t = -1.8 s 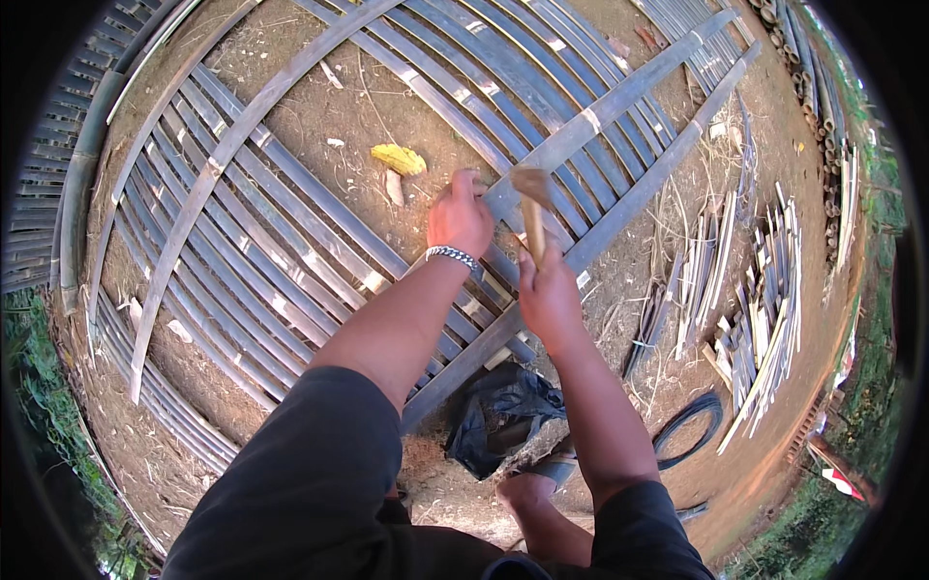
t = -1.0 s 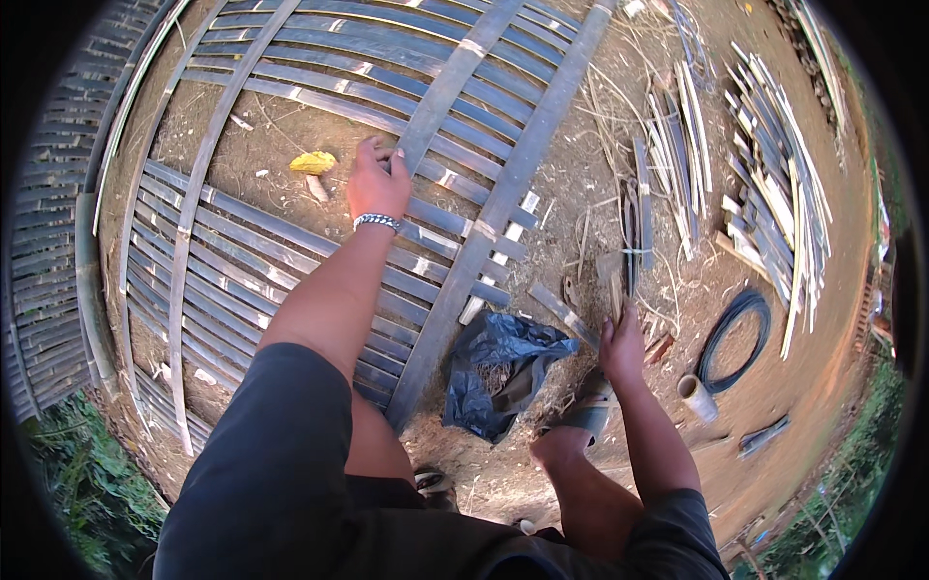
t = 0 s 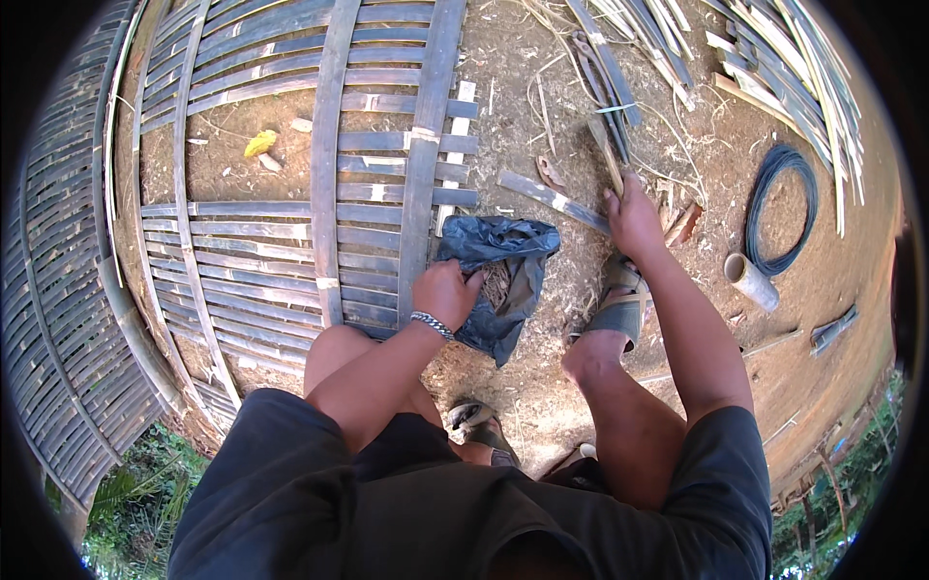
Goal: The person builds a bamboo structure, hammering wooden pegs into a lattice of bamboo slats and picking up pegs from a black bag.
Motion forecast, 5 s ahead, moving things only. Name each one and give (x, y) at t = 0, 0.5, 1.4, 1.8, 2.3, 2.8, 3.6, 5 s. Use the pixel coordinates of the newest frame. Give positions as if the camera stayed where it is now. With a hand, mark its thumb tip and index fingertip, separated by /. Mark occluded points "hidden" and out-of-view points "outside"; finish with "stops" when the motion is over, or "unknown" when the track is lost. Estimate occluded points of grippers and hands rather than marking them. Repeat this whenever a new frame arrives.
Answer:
hatchet with wooden handle: (611, 165) (613, 166) (539, 189) (532, 177) (520, 172) (523, 167) (531, 137) (527, 135)
small thin peg: hidden (479, 300) (441, 105) stops
left hand: (481, 275)/(460, 281) (476, 306)/(470, 303) (438, 109)/(436, 108) stops
right hand: (608, 190)/(623, 176) (609, 193)/(622, 178) (533, 218)/(540, 193) (523, 211)/(533, 190) (508, 202)/(521, 179) (513, 198)/(524, 182) (521, 163)/(528, 166) (520, 162)/(529, 166)

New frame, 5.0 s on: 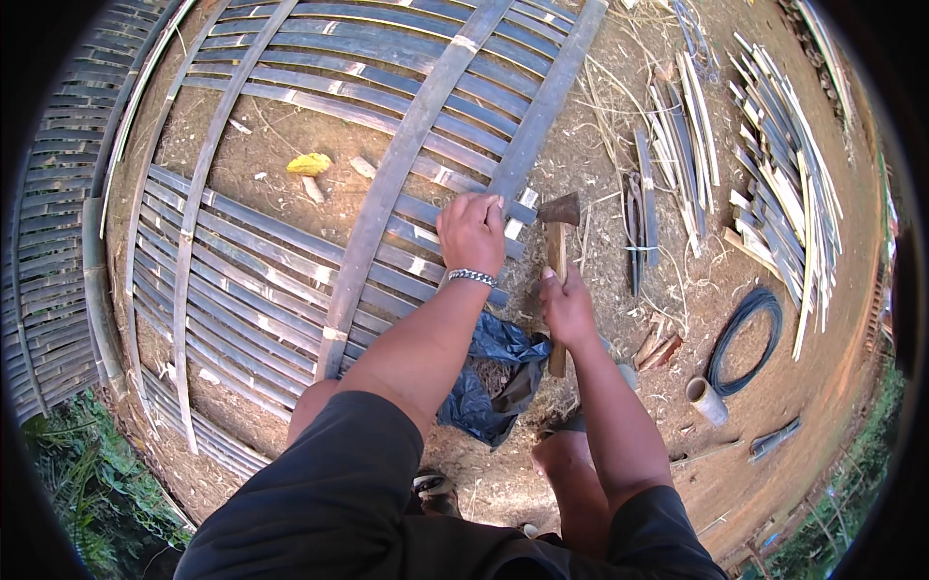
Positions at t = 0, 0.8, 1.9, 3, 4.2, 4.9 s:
hatchet with wooden handle: (557, 248) (533, 249) (537, 244) (538, 243) (549, 232) (533, 226)
left hand: (497, 202)/(494, 203) (499, 203)/(496, 201) (489, 211)/(480, 189) (478, 232)/(465, 192) stops
right hand: (546, 272)/(549, 275) (528, 279)/(537, 261) (531, 277)/(543, 240) (528, 271)/(538, 236) (537, 259)/(544, 244) (538, 257)/(545, 248)

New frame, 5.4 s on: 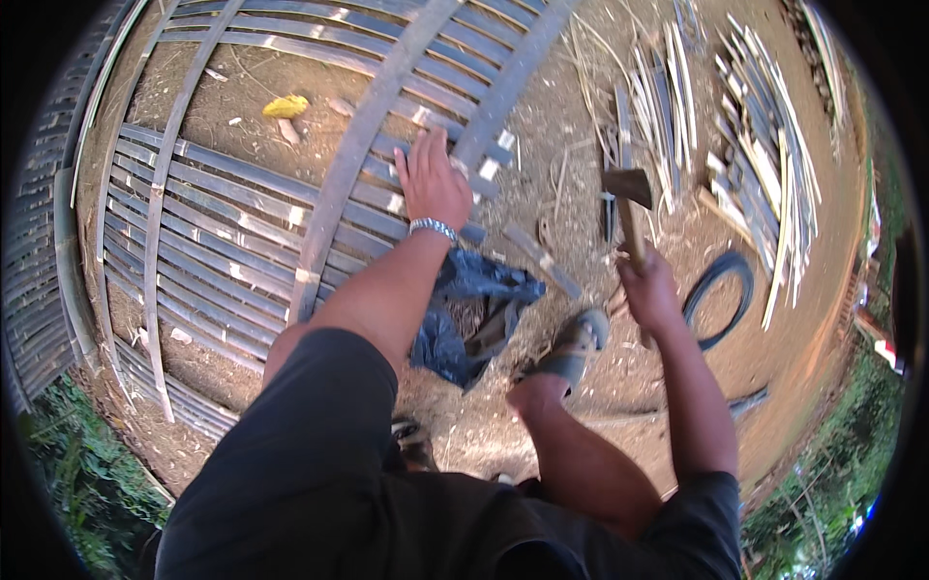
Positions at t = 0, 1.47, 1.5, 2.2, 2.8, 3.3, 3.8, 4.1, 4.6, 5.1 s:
hatchet with wooden handle: (631, 225) (616, 367) (616, 362) (517, 169) (519, 181) (530, 188) (501, 239) (507, 243) (499, 241) (495, 240)
left hand: (453, 170)/(441, 133) (482, 332)/(487, 322) (482, 337)/(488, 326) (347, 130)/(341, 136) (351, 127)/(347, 132) stops
right hand: (620, 263)/(626, 252) (602, 392)/(606, 384) (602, 390)/(607, 382) (492, 193)/(507, 196) (487, 198)/(496, 196) (497, 200)/(505, 197) (489, 240)/(485, 243) (497, 238)/(492, 240) (484, 238)/(478, 241) (485, 239)/(479, 244)

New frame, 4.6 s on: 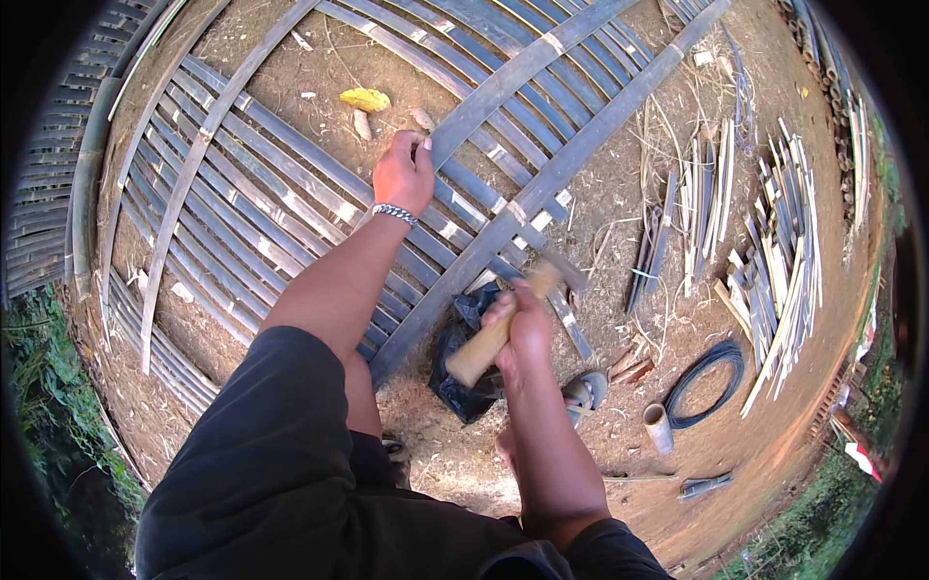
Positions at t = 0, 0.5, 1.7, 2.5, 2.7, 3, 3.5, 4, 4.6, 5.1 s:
hatchet with wooden handle: (533, 290) (530, 288) (471, 229) (481, 208) (478, 210) (471, 225) (520, 278) (552, 300) (551, 305) (556, 307)
right hand: (521, 284)/(513, 285) (521, 285)/(514, 289) (509, 257)/(489, 220) (503, 250)/(488, 210) (504, 245)/(489, 205) (498, 259)/(480, 219) (525, 314)/(534, 271) (541, 317)/(558, 285) (540, 327)/(554, 301) (545, 330)/(560, 301)

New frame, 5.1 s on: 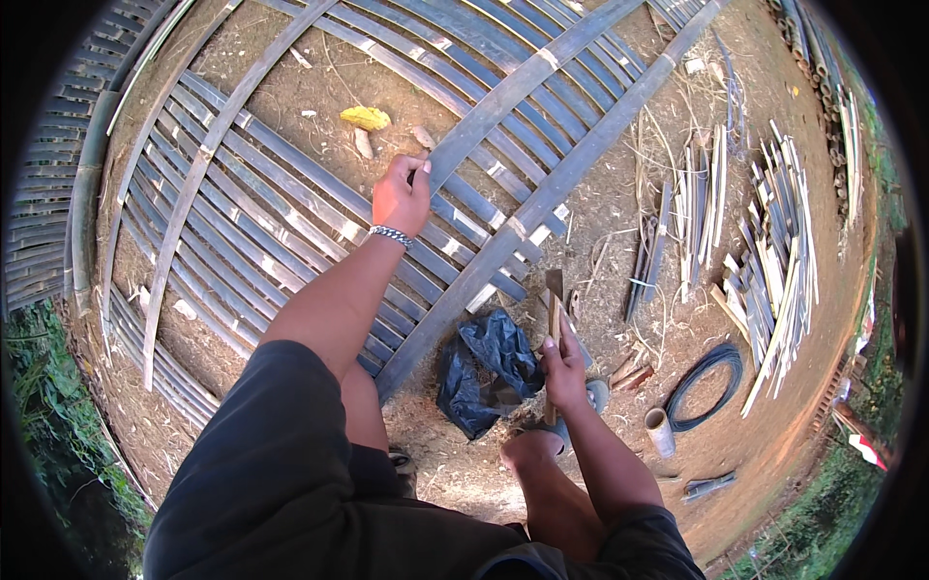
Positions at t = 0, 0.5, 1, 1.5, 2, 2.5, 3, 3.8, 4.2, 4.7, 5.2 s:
hatchet with wooden handle: (555, 318) (584, 324) (565, 323) (562, 331) (557, 324) (509, 228) (480, 192) (552, 279) (484, 236) (475, 229) (468, 239)
small thin peg: (430, 164) (382, 209) (424, 244) (423, 171) (438, 166) (441, 167) (444, 165) (441, 164) (437, 162) stops
left hand: (425, 164)/(419, 166) (375, 206)/(371, 205) (419, 238)/(418, 229) (421, 170)/(417, 167) (435, 168)/(432, 162) (436, 171)/(437, 168) (438, 170)/(439, 167) (435, 166)/(436, 166) (432, 163)/(432, 161) (431, 164)/(428, 164) (427, 164)/(421, 166)
right hand: (545, 340)/(558, 311) (572, 350)/(586, 322) (557, 349)/(568, 320) (552, 355)/(566, 323) (549, 344)/(562, 309) (503, 276)/(510, 236) (486, 231)/(494, 193) (555, 305)/(562, 269) (522, 277)/(503, 244) (518, 270)/(491, 236) (515, 268)/(491, 235)

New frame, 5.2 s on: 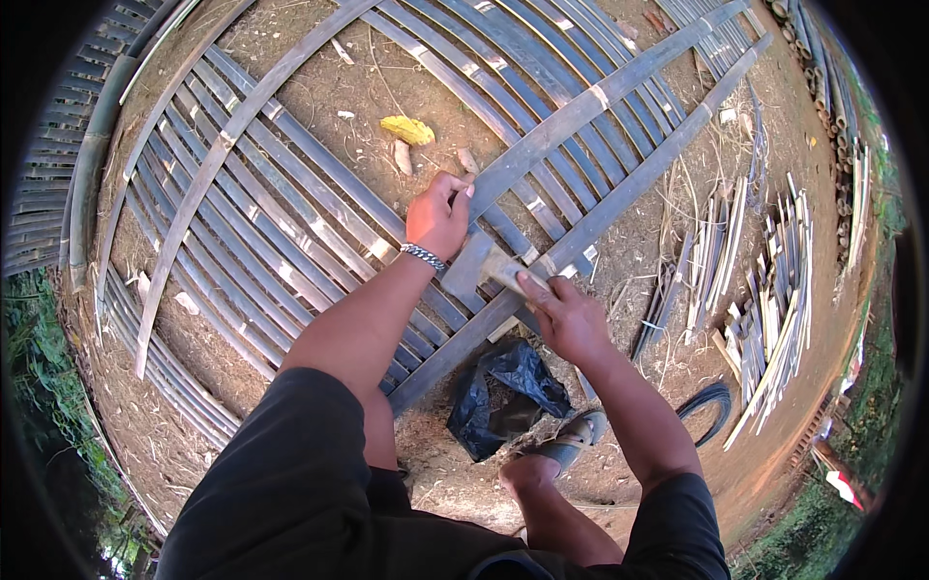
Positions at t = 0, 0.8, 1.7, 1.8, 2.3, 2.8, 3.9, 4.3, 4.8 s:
hatchet with wooden handle: (499, 270) (525, 316) (555, 329) (556, 328) (556, 328) (542, 324) (514, 224) (516, 223) (544, 244)
left hand: (467, 188)/(460, 188) (466, 191)/(462, 189) (465, 188)/(461, 188) (465, 187)/(461, 187) (466, 187)/(460, 187) (478, 190)/(476, 187) (476, 193)/(477, 187) (458, 196)/(455, 170) (454, 199)/(453, 177)
right hand: (541, 303)/(524, 269) (533, 357)/(540, 320) (564, 370)/(567, 337) (565, 370)/(568, 338) (565, 370)/(568, 339) (545, 363)/(555, 330) (522, 271)/(533, 231) (522, 271)/(534, 230) (525, 278)/(543, 235)

